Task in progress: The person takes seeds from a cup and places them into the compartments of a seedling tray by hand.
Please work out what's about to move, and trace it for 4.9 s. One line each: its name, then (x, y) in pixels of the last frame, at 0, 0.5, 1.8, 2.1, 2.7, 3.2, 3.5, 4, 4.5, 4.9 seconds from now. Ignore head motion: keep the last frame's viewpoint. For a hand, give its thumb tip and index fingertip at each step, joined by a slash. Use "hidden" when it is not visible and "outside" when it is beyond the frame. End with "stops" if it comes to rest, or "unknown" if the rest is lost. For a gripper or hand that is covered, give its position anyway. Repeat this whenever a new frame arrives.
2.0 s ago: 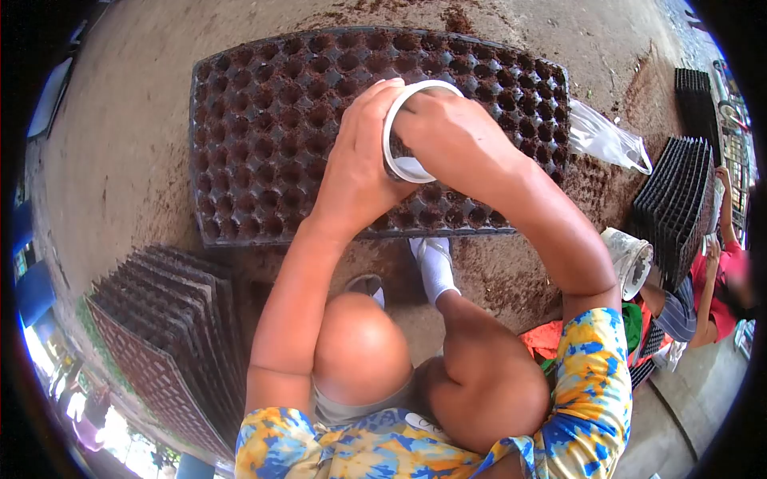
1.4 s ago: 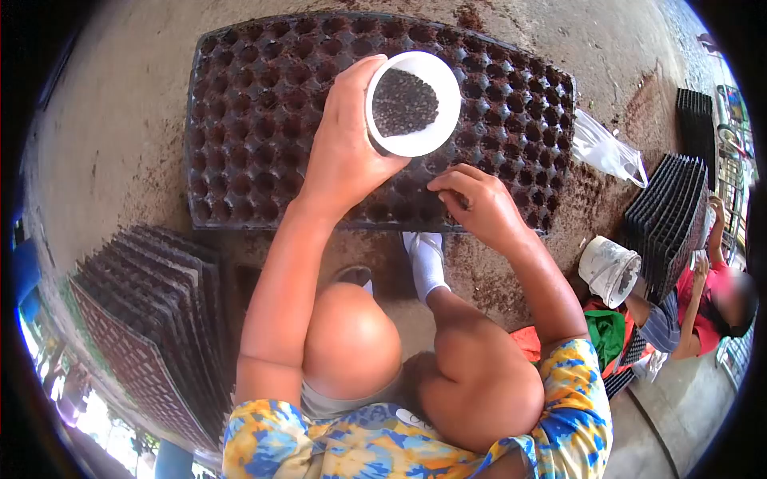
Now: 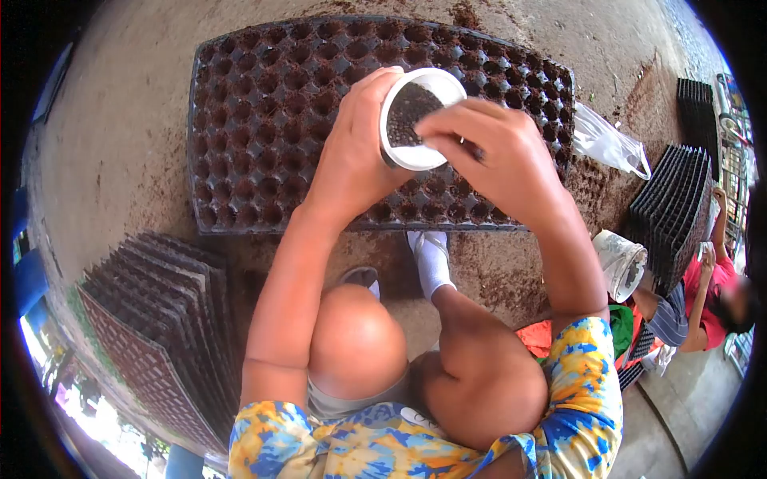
white plastic cup of seeds: (422, 120) (410, 111) (411, 110) (410, 108) (415, 115) (390, 101) (391, 96) (394, 98) (387, 94) (382, 93)
left hand: (422, 151)/(401, 70) (412, 147)/(381, 66) (414, 146)/(383, 63) (412, 144)/(381, 64) (414, 155)/(394, 64) (400, 135)/(361, 54) (397, 132)/(354, 55) (401, 133)/(355, 56) (397, 130)/(350, 53) (391, 127)/(343, 55)
right hand: (436, 140)/(430, 129) (440, 210)/(432, 201) (442, 220)/(437, 206) (426, 207)/(425, 192) (394, 131)/(392, 121) (456, 147)/(454, 131) (450, 171)/(443, 158) (422, 183)/(410, 171) (422, 162)/(413, 151) (421, 167)/(415, 155)

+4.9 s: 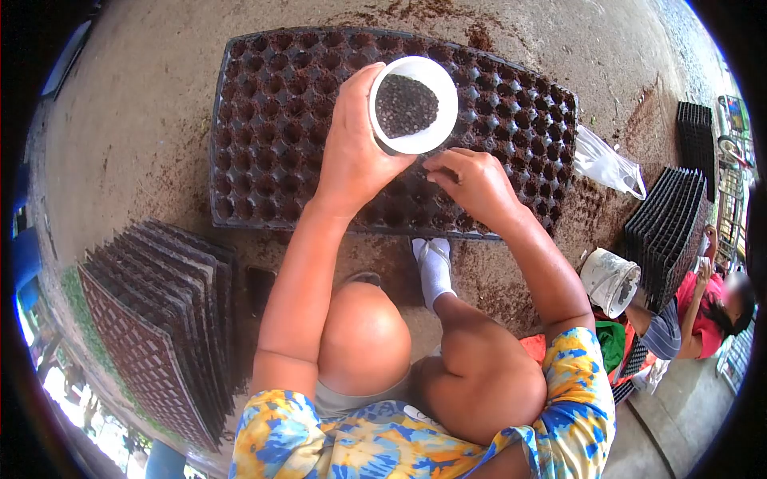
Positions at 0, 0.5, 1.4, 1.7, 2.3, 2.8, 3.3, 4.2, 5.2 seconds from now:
white plastic cup of seeds: (412, 105) (415, 107) (391, 95) (383, 91) (422, 103) (371, 87) (369, 86) (365, 89) (333, 93)
right hand: (436, 176)/(432, 165) (434, 115)/(427, 102) (438, 129)/(432, 122) (441, 113)/(435, 108) (404, 112)/(401, 105) (437, 85)/(429, 73) (437, 85)/(432, 75) (445, 44)/(443, 35) (441, 45)/(435, 41)

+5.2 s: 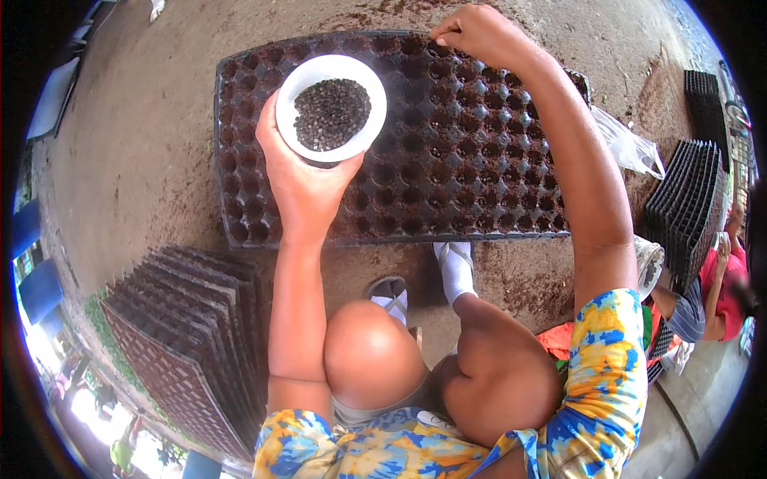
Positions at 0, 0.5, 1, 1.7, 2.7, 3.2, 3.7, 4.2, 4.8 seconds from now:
white plastic cup of seeds: (331, 109) (327, 108) (341, 117) (328, 119) (321, 118) (352, 121) (319, 118) (367, 122) (330, 119)
left hand: (363, 145)/(283, 88) (358, 144)/(280, 89) (367, 147)/(297, 91) (360, 155)/(283, 95) (355, 155)/(274, 97) (376, 153)/(313, 89) (352, 152)/(273, 95) (385, 153)/(329, 85) (357, 150)/(284, 95)
right hand: (440, 39)/(433, 35) (416, 34)/(412, 35) (393, 73)/(388, 62) (412, 57)/(404, 52) (408, 64)/(403, 53) (380, 131)/(379, 125) (417, 109)/(410, 102) (391, 129)/(388, 124) (419, 141)/(411, 131)

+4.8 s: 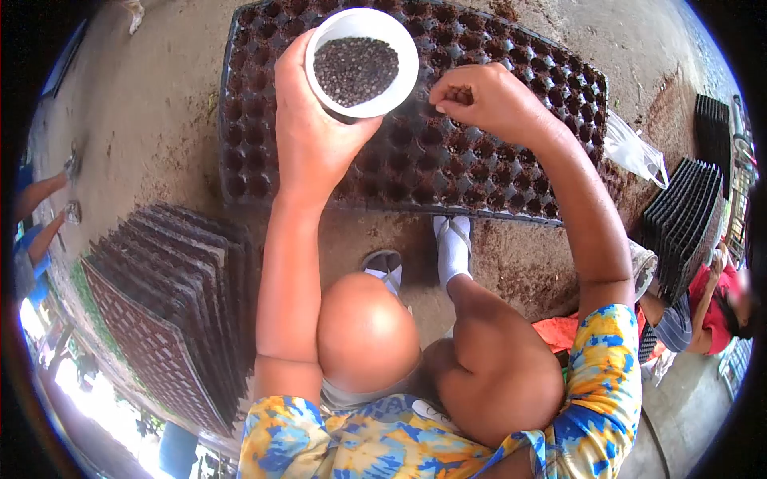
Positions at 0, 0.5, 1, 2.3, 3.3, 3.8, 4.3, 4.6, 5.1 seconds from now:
white plastic cup of seeds: (361, 65) (368, 66) (373, 65) (394, 74) (385, 67) (388, 69) (435, 95) (395, 74) (399, 74)
left hand: (383, 102)/(316, 31) (384, 105)/(323, 31) (392, 103)/(327, 29) (406, 109)/(355, 32) (399, 105)/(344, 29) (404, 108)/(349, 30) (436, 134)/(413, 42) (404, 113)/(353, 35) (407, 114)/(361, 31)
right hand: (444, 105)/(436, 95) (445, 108)/(437, 95) (445, 108)/(442, 96) (447, 101)/(434, 90) (442, 147)/(432, 137) (442, 168)/(432, 160) (426, 104)/(418, 94) (433, 169)/(422, 156) (437, 198)/(428, 189)

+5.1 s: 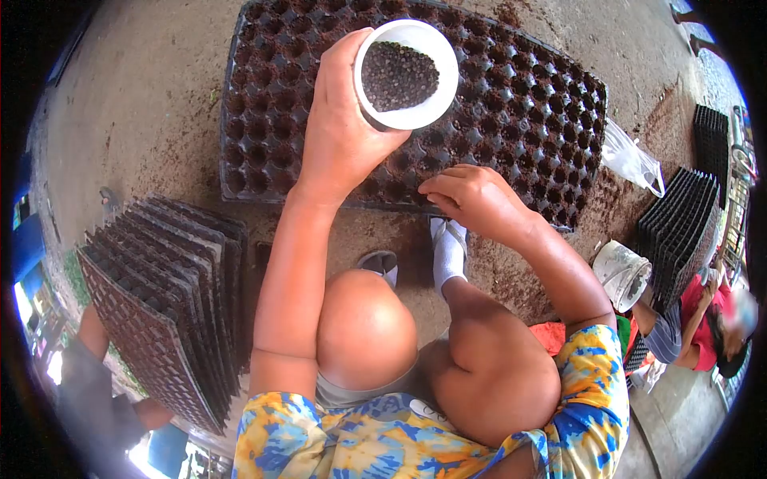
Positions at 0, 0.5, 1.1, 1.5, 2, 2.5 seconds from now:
white plastic cup of seeds: (405, 75) (407, 76) (406, 81) (370, 65) stops
left hand: (411, 115)/(369, 32) (416, 115)/(373, 31) (417, 119)/(372, 33) (387, 104)/(326, 31) (386, 102)/(321, 29) (387, 101)/(321, 27)
right hand: (435, 199)/(428, 191) (412, 201)/(402, 190) (403, 92)/(397, 80) (406, 168)/(401, 158) (411, 134)/(406, 126) (412, 153)/(397, 146)

